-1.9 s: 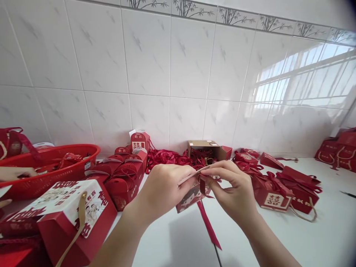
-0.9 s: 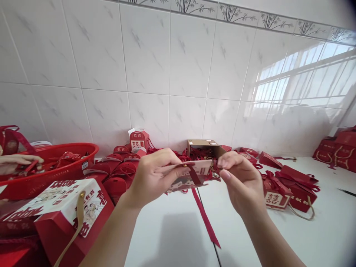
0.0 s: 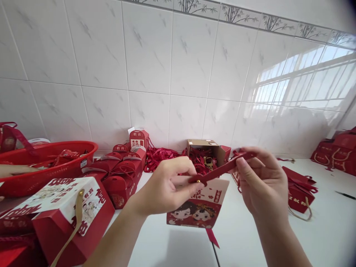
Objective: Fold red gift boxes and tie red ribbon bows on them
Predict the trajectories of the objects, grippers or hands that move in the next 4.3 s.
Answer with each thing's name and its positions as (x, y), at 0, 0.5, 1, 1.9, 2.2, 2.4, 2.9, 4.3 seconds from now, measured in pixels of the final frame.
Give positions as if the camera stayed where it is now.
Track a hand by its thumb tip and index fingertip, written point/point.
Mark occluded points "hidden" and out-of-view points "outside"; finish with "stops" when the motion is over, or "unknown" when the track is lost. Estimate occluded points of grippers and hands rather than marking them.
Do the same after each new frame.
small red gift box with cartoon couple and red strap: (197, 200) (211, 191) (210, 190) (212, 195) (212, 195) (212, 197) (210, 198) (206, 187)
left hand: (199, 184)/(197, 187) (201, 194)/(206, 209) (201, 189)/(198, 202) (202, 196)/(208, 209) (204, 195)/(206, 206) (204, 196)/(205, 208) (202, 195)/(206, 203) (207, 182)/(205, 180)
right hand: (238, 161)/(245, 152) (226, 188)/(227, 180) (213, 197)/(205, 189) (219, 194)/(206, 185) (219, 195)/(205, 190) (219, 195)/(205, 192) (219, 194)/(205, 192) (218, 201)/(209, 181)

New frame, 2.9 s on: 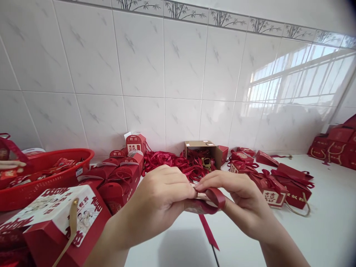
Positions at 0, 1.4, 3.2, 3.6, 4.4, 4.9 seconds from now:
small red gift box with cartoon couple and red strap: (201, 200) (195, 189) (229, 149) (241, 152) (274, 160) (274, 160)
red satin ribbon: hidden hidden hidden (158, 189) (189, 173) (212, 180)
left hand: (195, 198)/(200, 206) (200, 184)/(197, 183) (161, 158)/(156, 152) (164, 185)/(163, 186) (181, 187)/(170, 204) (137, 175)/(135, 173)
right hand: (212, 195)/(197, 195) (209, 203)/(200, 183) (232, 152)/(234, 152) (240, 149)/(255, 138) (209, 155)/(206, 152) (261, 147)/(265, 143)

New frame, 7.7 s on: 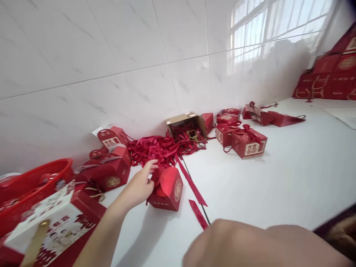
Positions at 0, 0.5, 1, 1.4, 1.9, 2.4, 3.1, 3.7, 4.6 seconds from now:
red gift box with rounded top flaps: (166, 189) (167, 189) (160, 197) (160, 197) (159, 199) (149, 199) (165, 193) (170, 193) (176, 218)
red satin ribbon: hidden hidden hidden (200, 202) (196, 201) (186, 203) (186, 188) (189, 190) (158, 178)
left hand: (150, 182)/(158, 161) (152, 183)/(158, 157) (140, 202)/(149, 175) (161, 187)/(164, 170) (161, 180)/(167, 179) (142, 166)/(148, 168) (151, 178)/(154, 174) (154, 181)/(154, 183) (139, 172)/(139, 169)

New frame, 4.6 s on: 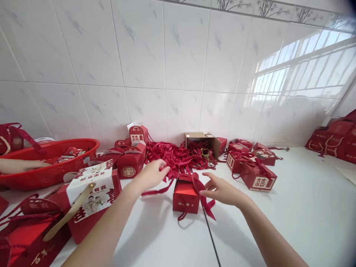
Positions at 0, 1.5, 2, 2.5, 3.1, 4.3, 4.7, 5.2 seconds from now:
red satin ribbon: (177, 178) (190, 191) (190, 193) (190, 192) (193, 196) (187, 176) (191, 178) (190, 199)
left hand: (168, 167)/(166, 165) (161, 221)/(159, 223) (172, 213)/(172, 204) (157, 191)/(157, 189) (164, 152)/(160, 149) (184, 173)/(189, 165) (174, 179)/(170, 160) (104, 221)/(103, 207)
right hand: (201, 190)/(201, 174) (216, 201)/(219, 200) (208, 217)/(201, 203) (219, 189)/(223, 191) (228, 154)/(221, 155) (205, 180)/(192, 181) (220, 174)/(214, 178) (236, 198)/(229, 194)

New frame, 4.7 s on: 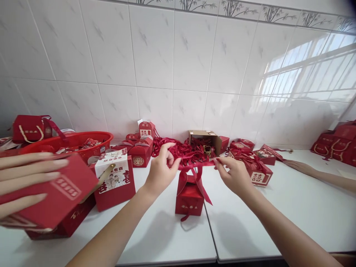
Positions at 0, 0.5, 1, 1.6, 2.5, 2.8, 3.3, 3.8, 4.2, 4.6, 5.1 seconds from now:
red gift box with rounded top flaps: (190, 197) (190, 197) (190, 197) (193, 211) (190, 210) (191, 208) (191, 209) (190, 206) (243, 174) (248, 173) (248, 173)
red satin ribbon: (192, 165) (190, 183) (191, 185) (193, 188) (192, 189) (191, 190) (191, 192) (187, 191) (244, 162) (251, 163) (251, 163)
red and white gift box with tan strap: (114, 178) (114, 178) (114, 178) (114, 178) (114, 178) (114, 178) (114, 178) (114, 178) (141, 154) (150, 151) (187, 167)
left hand: (178, 162)/(175, 147) (122, 191)/(122, 180) unknown
right hand: (216, 162)/(212, 166) (231, 186)/(225, 183) (199, 181)/(200, 173) (200, 186)/(202, 197) (196, 197)/(197, 197) (204, 191)/(207, 193) (208, 193)/(210, 193) (198, 221)/(187, 182) (231, 167)/(239, 156) (207, 169)/(209, 157) (194, 156)/(202, 144)

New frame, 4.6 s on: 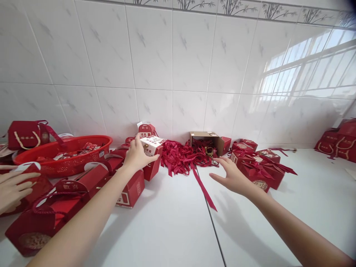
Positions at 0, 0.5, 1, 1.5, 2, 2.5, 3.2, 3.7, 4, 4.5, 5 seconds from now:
red and white gift box with tan strap: (151, 156) (192, 175) (188, 185) (189, 180) (190, 181) (194, 188) (198, 191) (203, 192) (204, 194) (207, 195) (207, 200)
left hand: (159, 155)/(140, 134) (194, 173)/(176, 148) (185, 173)/(179, 160) (184, 178)/(177, 157) (183, 185)/(186, 196) (193, 198)/(197, 199) (201, 205)/(198, 206) (201, 207)/(196, 207) (200, 210)/(196, 210) (192, 204)/(198, 210) (200, 209)/(201, 213)
right hand: (211, 173)/(212, 160) (198, 160)/(205, 147) (195, 172)/(196, 168) (198, 177)/(199, 167) (200, 189)/(198, 191) (206, 201)/(203, 210) (207, 210)/(201, 222) (207, 211)/(202, 222) (207, 216)/(204, 226) (205, 220)/(203, 219) (209, 214)/(203, 219)

